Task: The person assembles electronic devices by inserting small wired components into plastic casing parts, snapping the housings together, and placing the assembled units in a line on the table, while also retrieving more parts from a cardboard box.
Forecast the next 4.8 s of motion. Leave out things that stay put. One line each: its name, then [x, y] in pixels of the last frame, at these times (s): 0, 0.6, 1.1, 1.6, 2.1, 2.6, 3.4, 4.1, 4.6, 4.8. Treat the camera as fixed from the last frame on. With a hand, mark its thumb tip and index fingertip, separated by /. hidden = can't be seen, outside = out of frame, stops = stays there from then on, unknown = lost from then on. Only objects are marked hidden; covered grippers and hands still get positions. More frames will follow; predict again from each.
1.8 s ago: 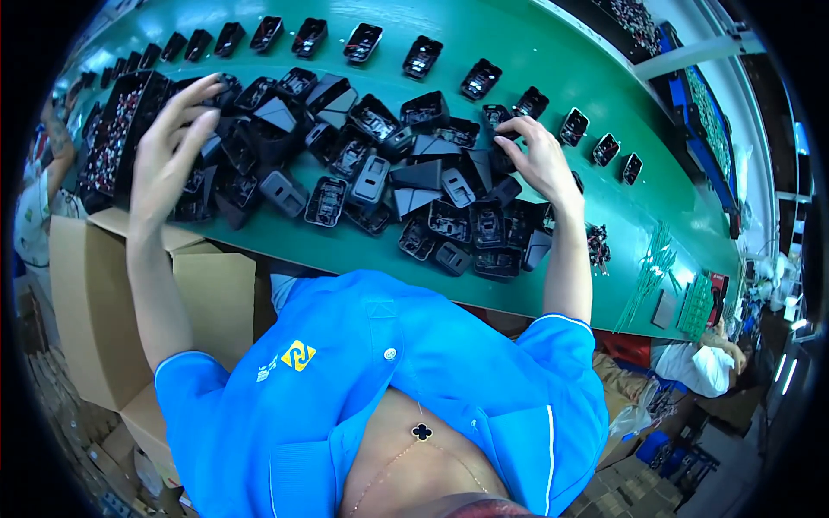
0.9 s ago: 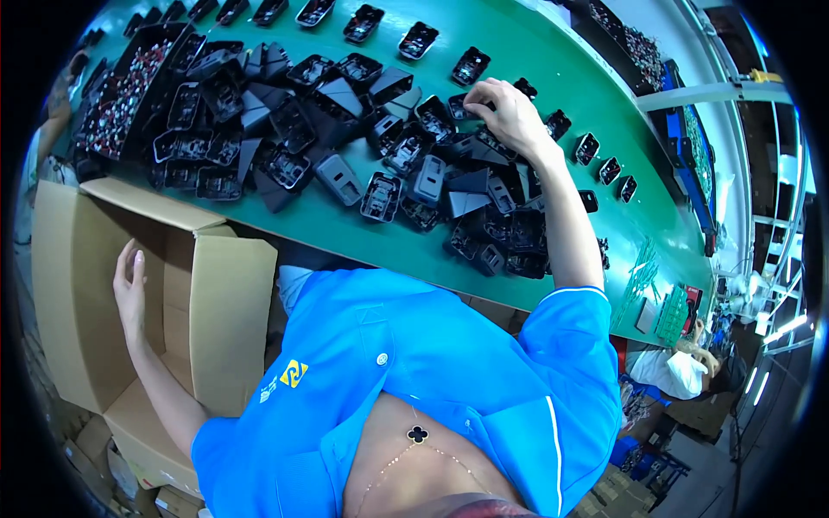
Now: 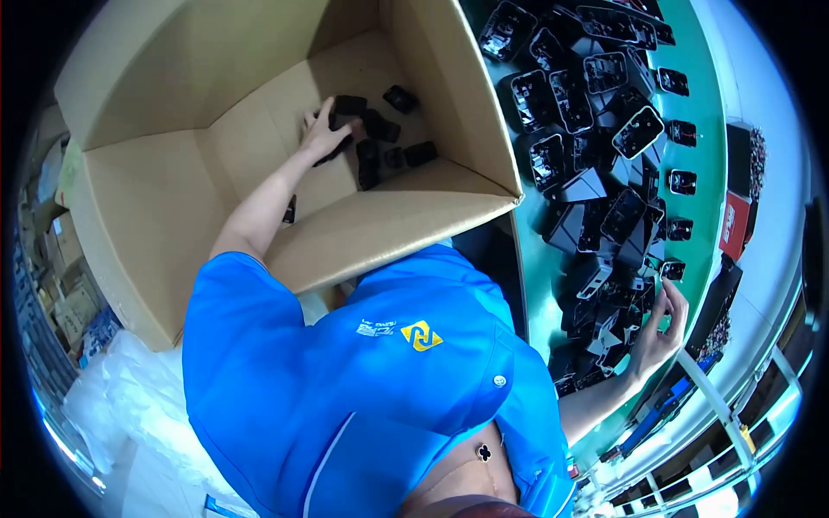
bunch of black plastic casings: [334, 137] hidden hidden hidden hidden [646, 214] [646, 311] [630, 308] hidden hidden
left hand: [357, 128]/[329, 103] [385, 151]/[391, 121] [340, 128]/[350, 107] [283, 109]/[290, 96] [327, 95]/[336, 82] [601, 132]/[659, 106] [627, 270]/[637, 285] [629, 267]/[647, 270] [654, 255]/[666, 246] [647, 289]/[655, 287]
right hand: [660, 297]/[665, 284] [607, 387]/[615, 385] [566, 401]/[569, 400] stops

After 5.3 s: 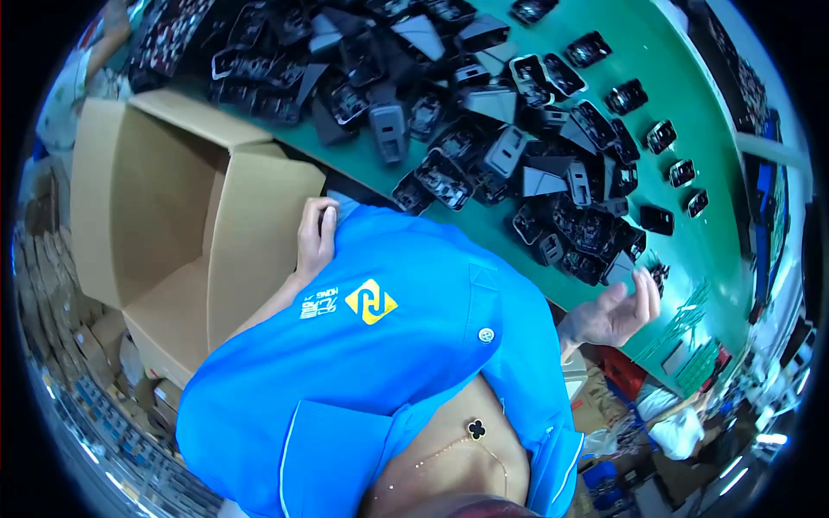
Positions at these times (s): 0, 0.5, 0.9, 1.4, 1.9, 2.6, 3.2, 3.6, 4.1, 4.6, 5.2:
black plastic casing: hidden hidden hidden [357, 207] [453, 174] [429, 187] [429, 187] [429, 187] [429, 187] hidden hidden
black plastic casing: [562, 74] [562, 74] [562, 74] [562, 74] [568, 73] [617, 117] [637, 207] [638, 226] [626, 228] [542, 221] [552, 174]
left hand: [335, 211]/[334, 198] [325, 229]/[322, 223] [348, 176]/[344, 175] [361, 219]/[364, 190] [439, 161]/[458, 129] [451, 225]/[453, 160] [443, 212]/[435, 142] unknown
right hand: [625, 278]/[642, 274] [476, 223]/[472, 195] [414, 221]/[396, 198] [449, 174]/[438, 154] [578, 79]/[586, 75] [623, 153]/[625, 149] [626, 242]/[633, 241] [623, 256]/[632, 257] [612, 257]/[623, 259] [591, 262]/[605, 254] [658, 282]/[669, 277]

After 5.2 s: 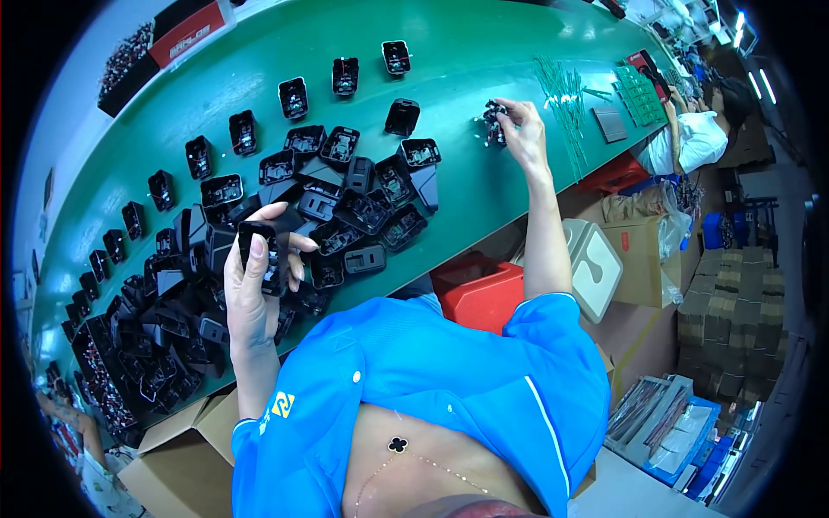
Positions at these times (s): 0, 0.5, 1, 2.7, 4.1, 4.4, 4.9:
black plastic casing: [263, 256] [250, 240] [251, 208] [422, 49] stops
black plastic casing: [341, 145] [341, 145] [341, 145] [344, 148] [258, 150] [242, 169] [350, 131]
small wired component: [495, 111] [500, 78] [295, 208] hidden hidden hidden hidden
small wired component: hidden hidden hidden hidden [496, 117] [502, 102] [471, 109]
left hand: [257, 233]/[281, 203] [224, 222]/[275, 188] [231, 197]/[255, 152] [341, 136]/[341, 115] [257, 177]/[253, 136] [246, 187]/[237, 145] [340, 138]/[334, 104]
right hand: [497, 121]/[497, 105] [495, 89]/[505, 78] [303, 212]/[303, 198] [430, 71]/[430, 60] [496, 123]/[493, 110] [502, 111]/[502, 102] [477, 113]/[477, 100]

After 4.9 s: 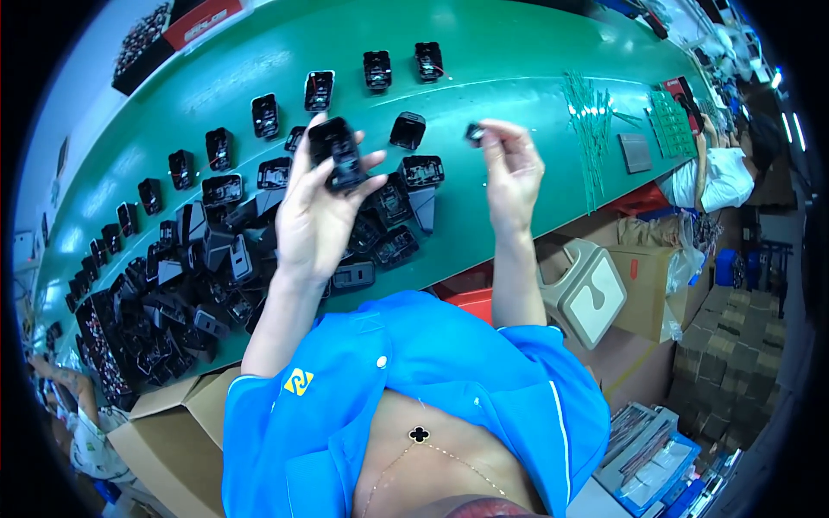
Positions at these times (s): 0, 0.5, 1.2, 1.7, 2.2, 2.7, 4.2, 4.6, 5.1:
black plastic casing: [337, 154] [360, 144] [382, 139] [403, 137] [418, 137] [472, 54] [460, 56] stops
black plastic casing: [297, 140] [297, 140] [297, 140] [297, 140] [297, 140] [335, 139] [370, 150] [373, 137] [385, 145]
small wired component: [475, 133] [366, 206] [378, 161] hidden hidden hidden hidden hidden hidden
small wired component: hidden hidden hidden hidden hidden hidden [522, 132] [380, 209] [389, 158]
left hand: [325, 162]/[327, 119] [322, 145]/[337, 105] [348, 147]/[356, 110] [400, 163]/[377, 110] [412, 172]/[403, 131] [333, 125]/[335, 107] [355, 150]/[379, 134] [364, 144]/[391, 126] [356, 138]/[367, 103]
right hand: [481, 139]/[483, 124] [385, 210]/[374, 205] [384, 175]/[383, 164] [405, 167]/[408, 162] [409, 173]/[417, 164] [474, 72]/[476, 60] [517, 141]/[525, 120] [388, 216]/[380, 203] [404, 172]/[403, 167]

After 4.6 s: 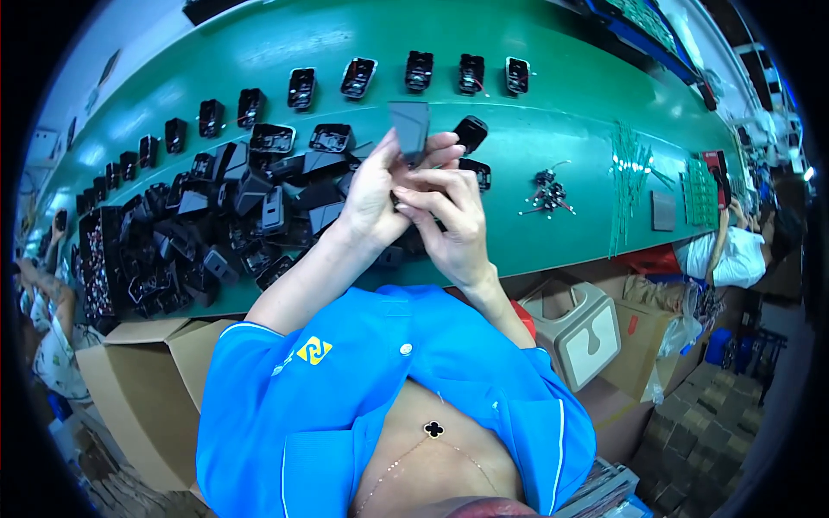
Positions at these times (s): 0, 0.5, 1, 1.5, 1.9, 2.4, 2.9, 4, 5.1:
black plastic casing: [409, 131] [416, 141] [442, 140] [469, 151] [480, 138] [556, 79] [552, 80] [538, 79] [538, 79]
black plastic casing: [272, 139] [272, 139] [272, 139] [272, 139] [272, 139] [284, 136] [286, 131] [366, 152] [406, 151]
small wired component: [398, 202] [419, 154] hidden hidden hidden hidden hidden hidden hidden
small wired component: hidden hidden hidden hidden hidden hidden hidden [532, 177] [530, 161]
left hand: [399, 135]/[430, 125] [392, 128]/[412, 96] [439, 168]/[431, 118] [466, 190]/[467, 139] [472, 168]/[468, 118] [279, 128]/[285, 115] [282, 128]/[288, 124] [352, 159]/[363, 117] [384, 148]/[411, 124]
right hand: [404, 210]/[399, 196] [431, 172]/[430, 166] [442, 169]/[447, 165] [460, 171]/[467, 168] [445, 163]/[467, 150] [550, 99]/[555, 85] [548, 96]/[557, 85] [537, 177]/[543, 171] [531, 164]/[531, 161]

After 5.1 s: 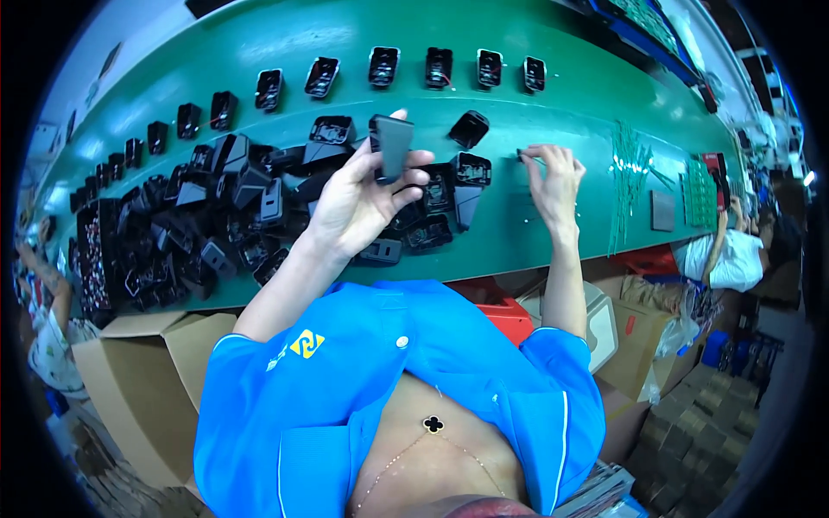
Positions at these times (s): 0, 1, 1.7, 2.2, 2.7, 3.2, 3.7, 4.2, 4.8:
black plastic casing: [390, 146] [445, 130] [458, 134] [574, 80] [559, 82] stops
black plastic casing: [332, 129] [332, 129] [332, 129] [332, 129] [338, 130] [342, 116] [388, 146] [373, 136] [440, 134]
small wired component: hidden hidden hidden hidden hidden hidden [545, 169] [550, 162] [437, 178]
left hand: [369, 144]/[397, 119] [441, 160]/[428, 100] [450, 176]/[449, 114] [342, 118]/[350, 98] [329, 132]/[338, 115] [328, 113]/[339, 102] [383, 134]/[400, 122] [369, 130]/[390, 116] [431, 124]/[437, 100]
right hand: [523, 159]/[523, 156] [437, 158]/[442, 152] [430, 172]/[452, 155] [568, 97]/[576, 88] [559, 101]/[561, 91] [556, 138]/[567, 127] [539, 178]/[547, 168] [550, 167]/[557, 158] [449, 190]/[456, 179]

